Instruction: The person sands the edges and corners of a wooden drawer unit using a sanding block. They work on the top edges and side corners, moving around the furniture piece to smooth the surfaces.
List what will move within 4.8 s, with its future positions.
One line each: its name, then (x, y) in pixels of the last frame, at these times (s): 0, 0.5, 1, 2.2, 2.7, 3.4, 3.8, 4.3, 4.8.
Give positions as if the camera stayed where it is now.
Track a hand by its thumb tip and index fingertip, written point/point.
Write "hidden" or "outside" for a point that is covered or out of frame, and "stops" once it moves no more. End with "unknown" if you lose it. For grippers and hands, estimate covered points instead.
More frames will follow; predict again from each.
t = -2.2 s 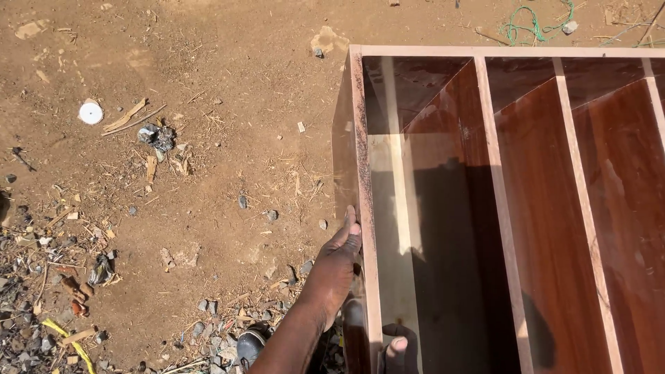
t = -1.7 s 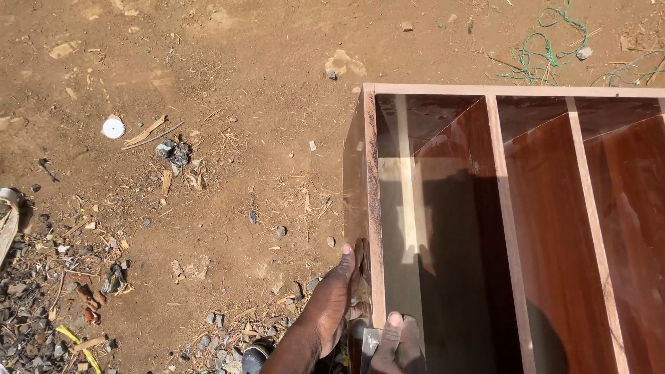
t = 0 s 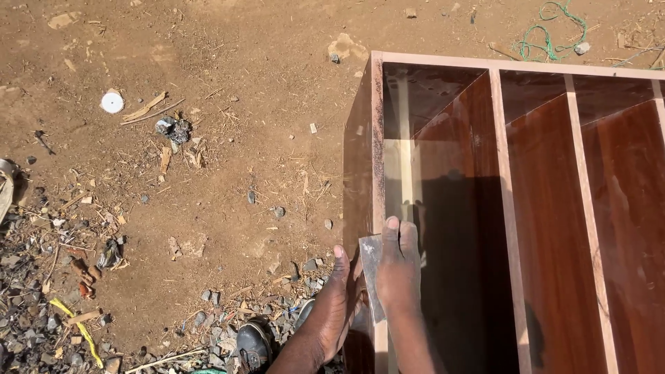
grey sanding block: (374, 270) (386, 278) (380, 231) hidden (377, 118) (374, 183) (380, 197) (382, 192) (383, 232)
left hand: (335, 252)/(371, 253) (366, 283)/(344, 252) (362, 233)/(358, 214) (379, 78)/(366, 60) (387, 79)/(375, 57) (370, 68)/(372, 62) stops
right hand: (398, 228)/(390, 249) (379, 267)/(385, 277) (377, 210)/(372, 219) (389, 165)/(397, 177) (396, 101)/(406, 111) (395, 153)/(399, 172) (393, 168)/(385, 185) (396, 168)/(405, 188) (399, 209)/(400, 232)

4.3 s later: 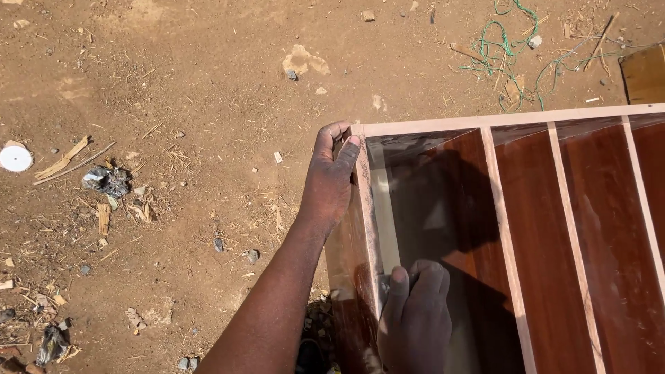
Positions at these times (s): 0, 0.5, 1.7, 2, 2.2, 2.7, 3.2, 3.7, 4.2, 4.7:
grey sanding block: (387, 295) (396, 348) (371, 239) (378, 297) (380, 278) (374, 341) outside outside outside (339, 277)
left hand: (354, 140)/(351, 126) (352, 140)/(349, 125) (353, 144)/(350, 133) (356, 164)/(343, 150) (370, 188)/(344, 147) (358, 222)/(328, 168) (348, 314)/(307, 254) (325, 366)/(333, 326) (276, 373)/(334, 328) (269, 350)/(332, 314)
right hand: (401, 272)/(408, 279) (411, 323)/(412, 339) (349, 232)/(370, 216) (356, 287)/(370, 278) (385, 264)/(375, 286) (377, 287)/(370, 310) outside outside (352, 358)/(378, 364) (333, 269)/(361, 247)

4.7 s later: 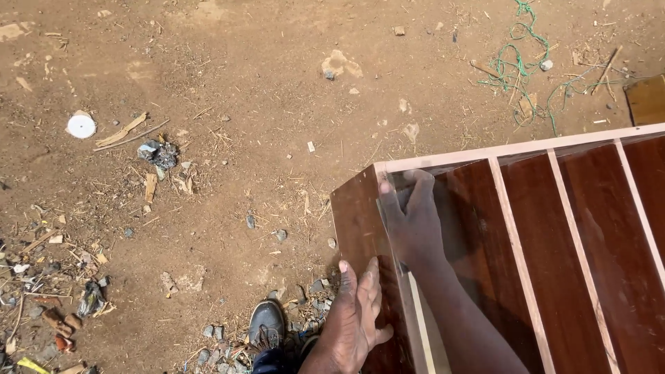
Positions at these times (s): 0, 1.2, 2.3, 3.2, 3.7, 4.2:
grey sanding block: (389, 218) (387, 219) (424, 330) (393, 300) (415, 280) (409, 277)
left hand: (332, 266)/(375, 258) (375, 277)/(418, 287) (391, 260)/(381, 239) (345, 243)/(372, 235) (380, 178)/(364, 154) (384, 171)/(383, 168)
right hand: (387, 206)/(407, 197) (396, 199)/(408, 211) (408, 317)/(430, 336) (404, 263)/(399, 280) (406, 248)/(410, 265) (395, 246)/(387, 256)

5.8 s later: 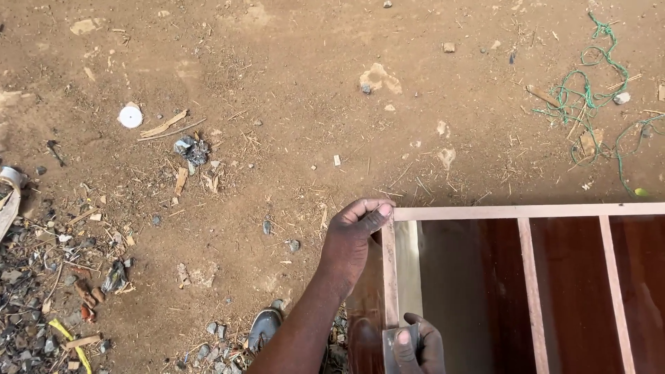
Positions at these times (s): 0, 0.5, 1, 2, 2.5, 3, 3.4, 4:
grey sanding block: (397, 347) (402, 348) hidden hidden (394, 318) outside outside (392, 366)
left hand: (389, 206)/(394, 199) (382, 202)/(392, 204) (378, 201)/(393, 204) (379, 201)/(390, 205) (392, 233)/(368, 200) (393, 250)/(372, 229) (387, 243)/(370, 232) (329, 276)/(373, 269)
right hand: (394, 329)/(397, 318) (391, 318)/(395, 340) unknown

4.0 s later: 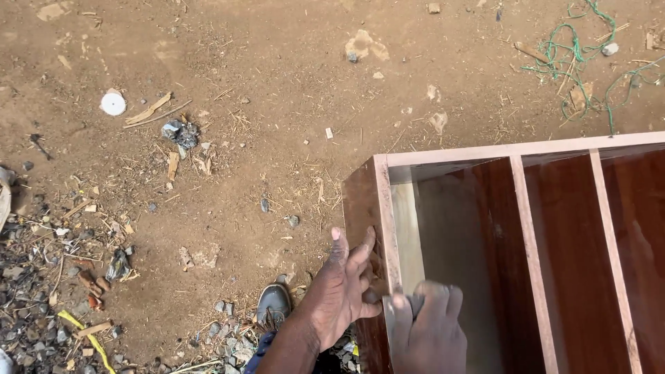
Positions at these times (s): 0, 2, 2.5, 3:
left hand: (328, 235)/(371, 231) (388, 257)/(379, 236) (393, 239)/(370, 264) (395, 240)/(391, 253)

